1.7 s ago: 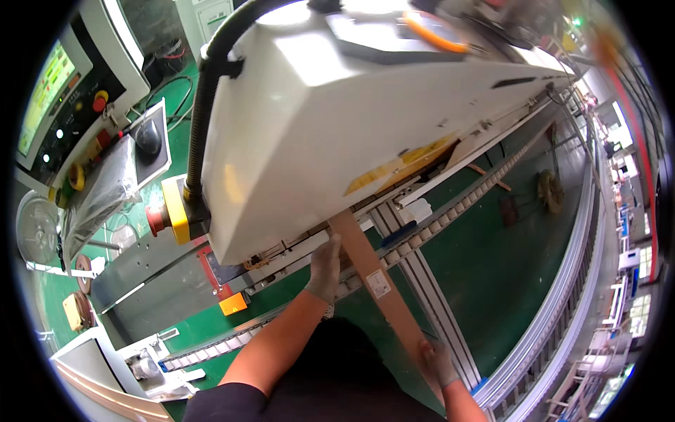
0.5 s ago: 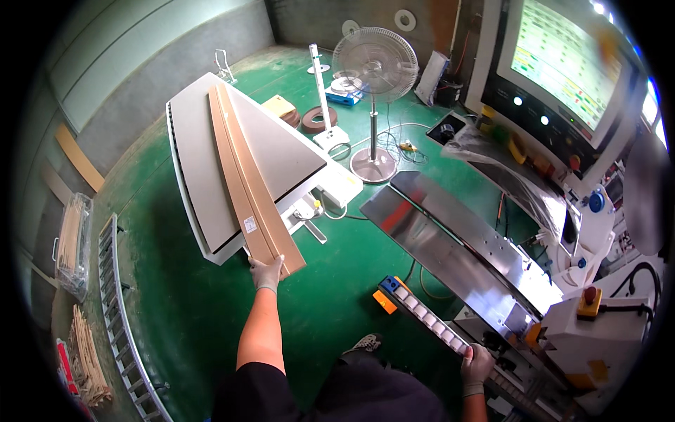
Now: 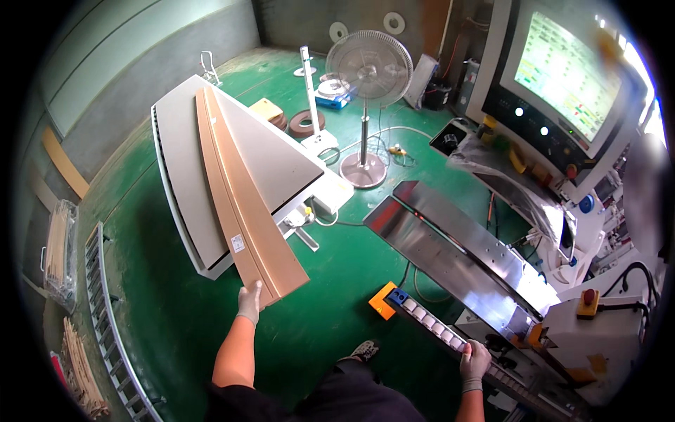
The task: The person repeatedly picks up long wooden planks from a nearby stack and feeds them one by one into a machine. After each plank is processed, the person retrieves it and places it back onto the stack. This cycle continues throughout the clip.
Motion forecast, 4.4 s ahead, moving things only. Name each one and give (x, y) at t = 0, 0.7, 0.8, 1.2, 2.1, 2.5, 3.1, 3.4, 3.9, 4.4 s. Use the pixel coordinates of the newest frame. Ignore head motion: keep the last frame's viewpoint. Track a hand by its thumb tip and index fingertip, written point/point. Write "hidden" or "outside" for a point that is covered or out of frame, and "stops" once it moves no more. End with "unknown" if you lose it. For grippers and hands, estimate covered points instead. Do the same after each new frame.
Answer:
narrow grooved wooden plank: (223, 195) (250, 320) (260, 359) (331, 411) outside outside outside outside (501, 376) (498, 370)
left hand: (262, 281)/(255, 283) (311, 323)/(325, 323) (284, 301)/(296, 301) (324, 344)/(337, 344) outside (417, 418)/(416, 420) (430, 392)/(428, 385) (477, 337)/(473, 325) (490, 336)/(478, 339) (490, 339)/(478, 345)
right hand: (468, 344)/(469, 345) (415, 418)/(415, 412) outside unknown

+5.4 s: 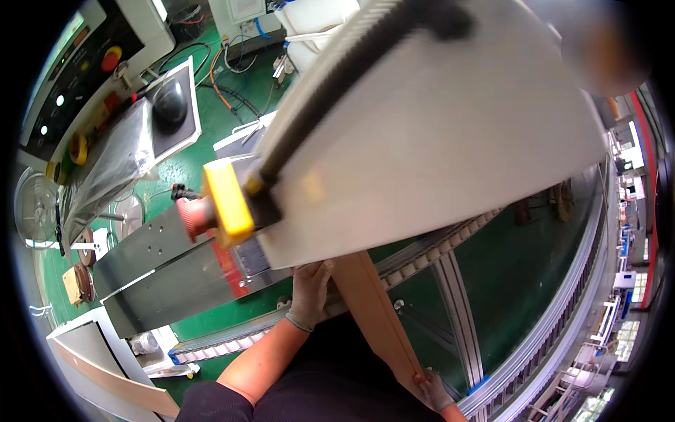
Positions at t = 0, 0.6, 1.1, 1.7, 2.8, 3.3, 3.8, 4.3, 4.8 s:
narrow grooved wooden plank: (378, 319) (441, 289) (580, 343) stops
wide wooden plank with label: (109, 383) (109, 383) (109, 383) (120, 386) (161, 398) outside outside outside outside
left hand: (330, 260)/(335, 268) (402, 211)/(406, 221) (275, 322)/(264, 309) (174, 402)/(181, 394) (147, 384)/(148, 367) (184, 400)/(191, 385) (245, 408)/(258, 397) outside/(307, 419) (291, 398)/(295, 400)
right hand: (416, 378)/(415, 370) (467, 335)/(464, 328) (385, 302)/(384, 289) (275, 324)/(277, 300) (468, 307)/(466, 293) (488, 398)/(491, 396) unknown

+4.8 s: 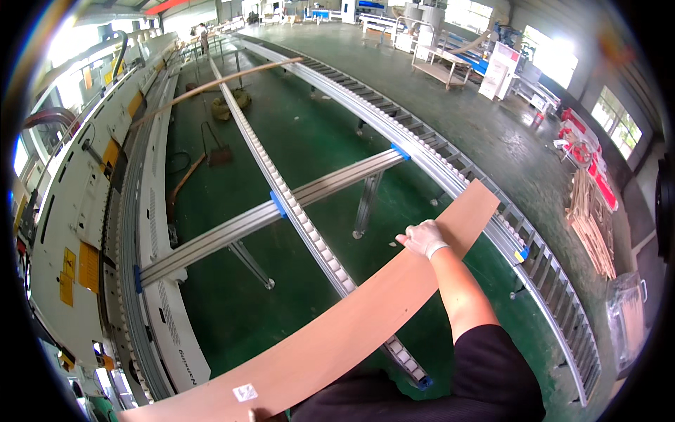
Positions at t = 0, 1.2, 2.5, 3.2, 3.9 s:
wide wooden plank with label: (353, 327) (163, 398) (161, 373) (146, 313) (138, 252)
left hand: (253, 411)/(262, 408) (163, 419)/(170, 416) (138, 396)/(149, 393) (124, 345)/(133, 341) (146, 353)/(151, 358)
right hand: (397, 239)/(413, 240) (254, 335)/(268, 328) (254, 301)/(274, 298) (229, 249)/(250, 249) (145, 301)/(137, 288)

